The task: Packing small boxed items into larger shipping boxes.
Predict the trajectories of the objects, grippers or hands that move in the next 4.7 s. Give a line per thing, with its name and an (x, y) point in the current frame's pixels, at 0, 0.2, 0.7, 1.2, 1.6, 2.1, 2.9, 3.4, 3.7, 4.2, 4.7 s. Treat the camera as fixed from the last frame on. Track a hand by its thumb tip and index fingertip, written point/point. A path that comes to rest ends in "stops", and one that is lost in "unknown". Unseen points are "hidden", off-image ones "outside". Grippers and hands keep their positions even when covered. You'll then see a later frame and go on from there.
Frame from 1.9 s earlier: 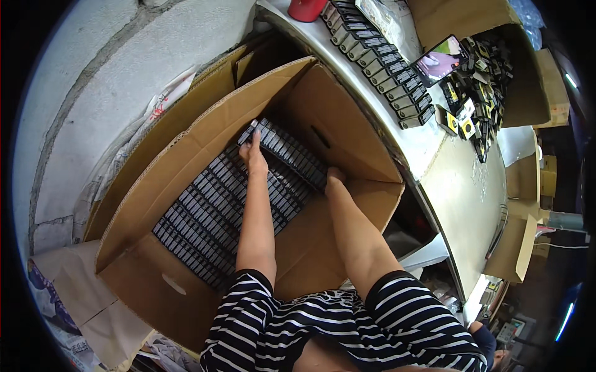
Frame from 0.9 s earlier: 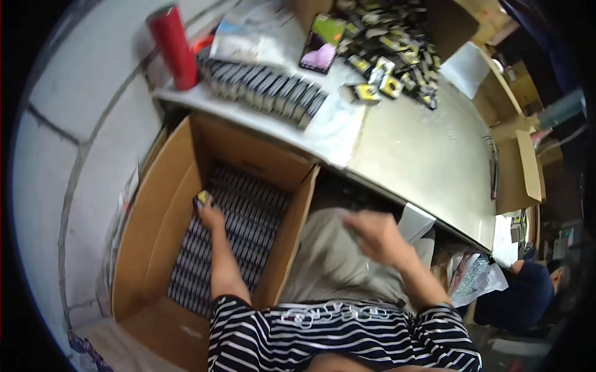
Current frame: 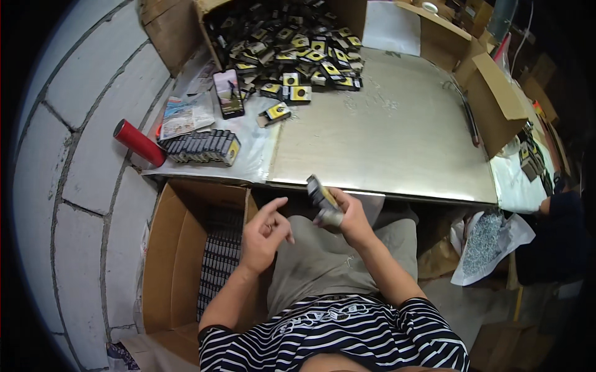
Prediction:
small black and yellow box: (321, 195) (336, 196) (343, 199) (255, 149) (247, 150) (238, 151) stops
small black and yellow box: (276, 113) (276, 113) (276, 113) (276, 113) (276, 113) (288, 128) (311, 207) (344, 264) (345, 259) (349, 266) (364, 215)
left hand: (287, 225)/(287, 203) (309, 209)/(307, 187) (317, 197)/(312, 177) (265, 155)/(259, 139) (262, 137)/(257, 116) (293, 122)/(284, 118) (313, 201)/(307, 188) (348, 255)/(349, 251) (346, 257)/(349, 247) (349, 261)/(352, 260) (372, 241)/(366, 210)
right hand: (319, 215)/(318, 193) (340, 209)/(331, 198) (338, 216)/(344, 187) (332, 233)/(325, 206) (376, 184)/(367, 166) (356, 92)/(357, 80) (384, 148)/(380, 131) (353, 183)/(347, 162) (378, 232)/(365, 210) (374, 246)/(365, 230) (375, 217)/(367, 208)

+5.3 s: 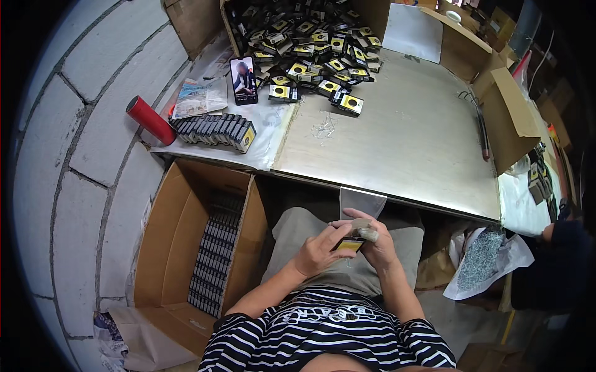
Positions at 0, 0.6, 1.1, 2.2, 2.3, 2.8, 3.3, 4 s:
small black and yellow box: (349, 244) (342, 250) (342, 259) (268, 145) (258, 140) (259, 133) stops
small black and yellow box: (282, 93) (282, 93) (282, 93) (282, 93) (282, 93) (287, 89) (306, 70) (309, 54)
small black and yellow box: (350, 104) (350, 104) (350, 104) (350, 104) (350, 104) (360, 102) (362, 98) (362, 98)
left hand: (353, 253)/(347, 225) (348, 250)/(333, 212) (347, 251)/(341, 222) (271, 150)/(268, 138) (266, 144)/(263, 129) (286, 95)/(284, 83) (310, 57)/(311, 64) (314, 46)/(317, 53)
right hand: (370, 221)/(348, 210) (348, 237)/(345, 231) (352, 244)/(347, 238) (365, 230)/(370, 237) (363, 217)/(369, 223) (319, 106)/(321, 91) (312, 89)/(317, 82) (294, 89)/(296, 83)

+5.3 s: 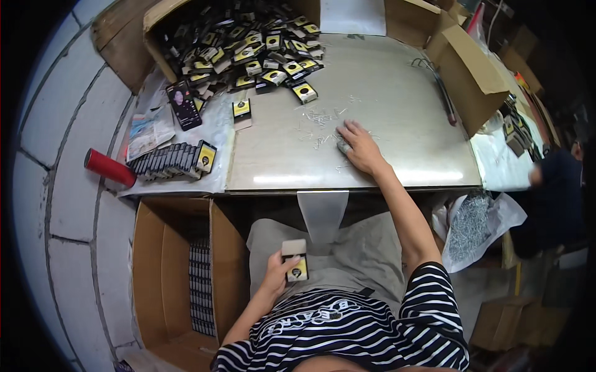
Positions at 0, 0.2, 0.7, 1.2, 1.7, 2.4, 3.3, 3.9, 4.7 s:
small black and yellow box: (295, 265) (299, 262) (324, 258) (322, 256) (324, 262) (313, 255) (305, 233) (220, 145) (220, 145)
small black and yellow box: (304, 92) (304, 92) (304, 92) (304, 92) (304, 92) (304, 92) (304, 92) (303, 85) (313, 136)
left hand: (299, 258)/(298, 247) (305, 255)/(303, 247) (325, 249)/(327, 246) (323, 248)/(324, 242) (324, 266)/(323, 253) (318, 256)/(294, 225) (300, 218)/(297, 202) (323, 116)/(325, 96) (309, 100)/(293, 83)
right hand: (344, 147)/(339, 125) (344, 140)/(343, 119) (320, 176)/(309, 153) (349, 240)/(335, 222) (341, 238)/(334, 224) (313, 238)/(304, 233) (317, 224)/(307, 210) (342, 51)/(340, 44) (313, 82)/(311, 80)

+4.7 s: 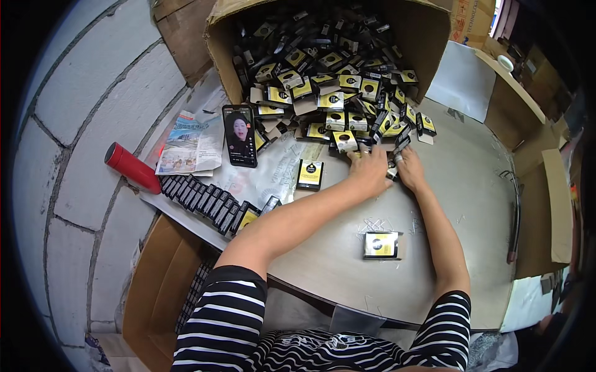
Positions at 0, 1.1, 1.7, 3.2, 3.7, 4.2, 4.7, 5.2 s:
small black and yellow box: (382, 246) (382, 246) (356, 247) (332, 344) (327, 357) (361, 332) (331, 371) (323, 359)
left hand: (389, 183)/(379, 154) (359, 148)/(358, 125) (364, 255)/(363, 233) (330, 343)/(340, 327) (333, 346)/(339, 343) (323, 344)/(323, 323) (332, 361)/(328, 349) (328, 350)/(315, 317)
right hand: (399, 158)/(396, 151) (374, 193)/(374, 168) (389, 221)/(392, 197) (352, 346)/(348, 334) (350, 354)/(346, 342) (384, 323)/(380, 314) (352, 351)/(332, 339) (332, 343)/(329, 336)

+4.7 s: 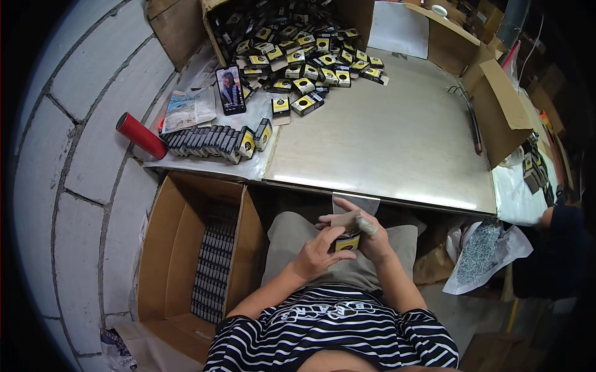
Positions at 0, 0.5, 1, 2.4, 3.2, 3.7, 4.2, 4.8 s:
small black and yellow box: (346, 241) (335, 240) (340, 241) (264, 149) stops
white printed paper sheet: (486, 257) (486, 257) (486, 257) (486, 257) (480, 257) (456, 276) (461, 271) (455, 266)
heap of silver paper clips: (478, 253) (478, 253) (478, 253) (478, 253) (478, 253) (478, 253) (476, 252) (463, 258)
left hand: (345, 247)/(336, 220) (338, 236)/(318, 203) (345, 229)/(337, 204) (320, 155)/(313, 138) (309, 145)/(305, 132) (307, 158)/(305, 142) (431, 232)/(436, 230) (454, 234)/(447, 241)
right hand: (357, 212)/(337, 208) (339, 225)/(335, 219) (346, 225)/(341, 211) (341, 267)/(342, 265) (462, 296)/(467, 289) (493, 258)/(491, 257) (494, 224)/(492, 221) (484, 249)/(477, 248)

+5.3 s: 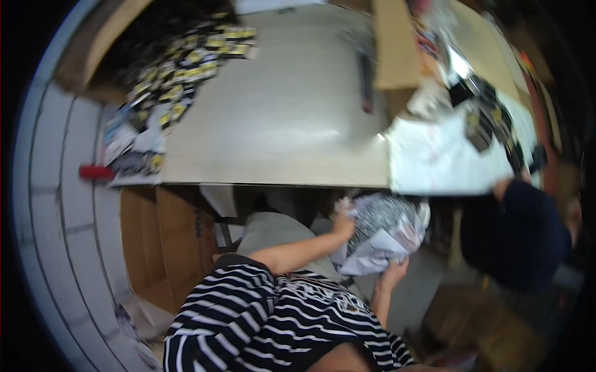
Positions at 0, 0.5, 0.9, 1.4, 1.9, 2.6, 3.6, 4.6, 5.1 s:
white printed paper sheet: (380, 237) (374, 259) (397, 279) (353, 210) (270, 104) (221, 17) (180, 130) (237, 84) (260, 99)
heap of silver paper clips: (377, 221) (373, 252) (387, 261) (323, 191) (253, 73) (263, 87) (263, 87) (263, 87) (268, 76)
metal hand rake with red-tipped handle: (364, 74) (364, 74) (364, 74) (364, 74) (364, 74) (364, 74) (366, 63) (321, 106) (310, 95)
left hand: (350, 216)/(341, 202) (342, 250)/(344, 236) (352, 265)/(358, 249) (256, 195)/(272, 188) (197, 112)/(208, 106) (126, 71)/(139, 61) (165, 132)/(165, 130) (213, 87)/(232, 72) (246, 93)/(245, 73)
right hand: (391, 259)/(404, 251) (382, 297)/(398, 287) (404, 319)/(431, 305) (397, 230)/(417, 216) (340, 104)/(342, 97) (209, 52)/(215, 37) (365, 89)/(377, 76) (309, 132)/(316, 134) (302, 121)/(308, 119)

